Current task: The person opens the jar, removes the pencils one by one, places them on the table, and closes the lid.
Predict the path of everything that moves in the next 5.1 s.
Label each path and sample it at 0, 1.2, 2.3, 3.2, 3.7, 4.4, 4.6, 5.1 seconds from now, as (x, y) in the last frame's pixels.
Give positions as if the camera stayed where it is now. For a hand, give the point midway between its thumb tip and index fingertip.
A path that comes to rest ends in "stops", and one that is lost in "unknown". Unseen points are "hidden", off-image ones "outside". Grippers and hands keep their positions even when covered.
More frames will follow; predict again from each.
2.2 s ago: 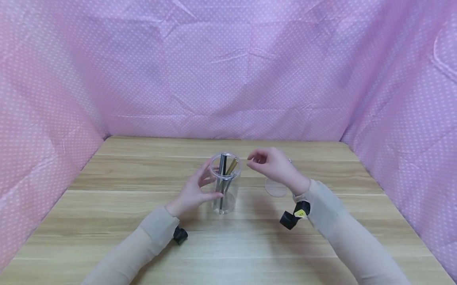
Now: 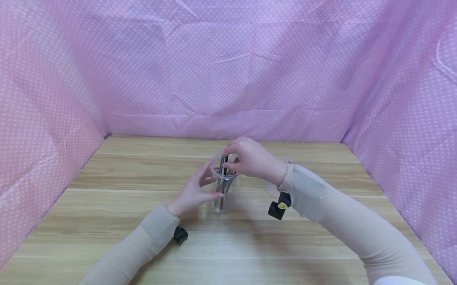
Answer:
gray-blue pencil: (220, 180) (220, 180) (249, 156) (252, 165) (251, 171) (264, 184) (274, 179) (301, 175)
right hand: (221, 164) (218, 164) (266, 147) (278, 169) (270, 184) (273, 200) (281, 196) (304, 188)

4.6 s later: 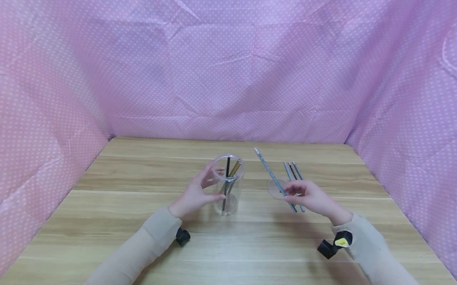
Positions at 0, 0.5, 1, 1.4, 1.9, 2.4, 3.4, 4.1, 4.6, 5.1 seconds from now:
gray-blue pencil: (276, 180) (303, 176) (316, 179) (314, 182) (313, 184) (311, 183) (312, 187) (312, 187) hidden hidden
right hand: (283, 197) (306, 189) (319, 193) (319, 195) (317, 195) (318, 195) (319, 189) (284, 171) (254, 162) (236, 156)

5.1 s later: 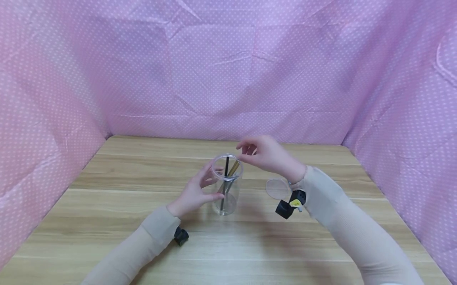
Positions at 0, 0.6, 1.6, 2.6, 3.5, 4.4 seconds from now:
black pencil: (225, 183) (225, 183) (225, 183) (224, 184) (223, 174) (249, 153)
right hand: (235, 155) (225, 161) (224, 166) (221, 171) (228, 157) (271, 139)

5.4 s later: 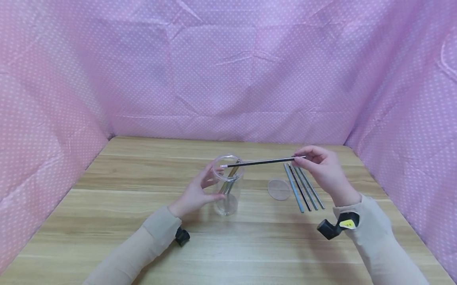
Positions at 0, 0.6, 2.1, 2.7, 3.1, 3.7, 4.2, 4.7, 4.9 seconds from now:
black pencil: (263, 162) (253, 166) (266, 166) (301, 160) (317, 170) (323, 180) (317, 180) (316, 183) (315, 183)
right hand: (295, 158) (280, 173) (271, 185) (302, 176) (323, 183) (330, 192) (326, 193) (325, 194) (323, 195)

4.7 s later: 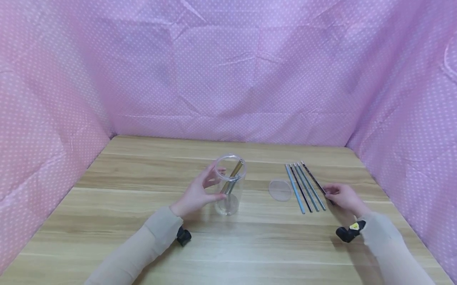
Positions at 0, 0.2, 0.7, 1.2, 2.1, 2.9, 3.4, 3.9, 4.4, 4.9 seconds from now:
right hand: (326, 195) (324, 196) (322, 197) (322, 197) (312, 186) (264, 166) (249, 159) (242, 163) (236, 165) (228, 164)

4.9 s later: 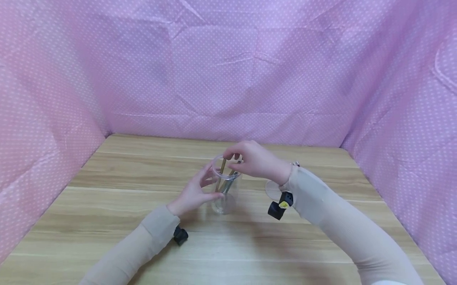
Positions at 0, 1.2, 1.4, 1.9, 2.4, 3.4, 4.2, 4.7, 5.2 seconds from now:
gold pencil: (220, 179) (221, 177) (226, 169) (245, 156) (256, 159) (253, 159) (256, 164) (258, 161) (273, 159)
right hand: (225, 164) (226, 160) (232, 154) (262, 142) (282, 150) (269, 155) (273, 173) (268, 178) (281, 176)

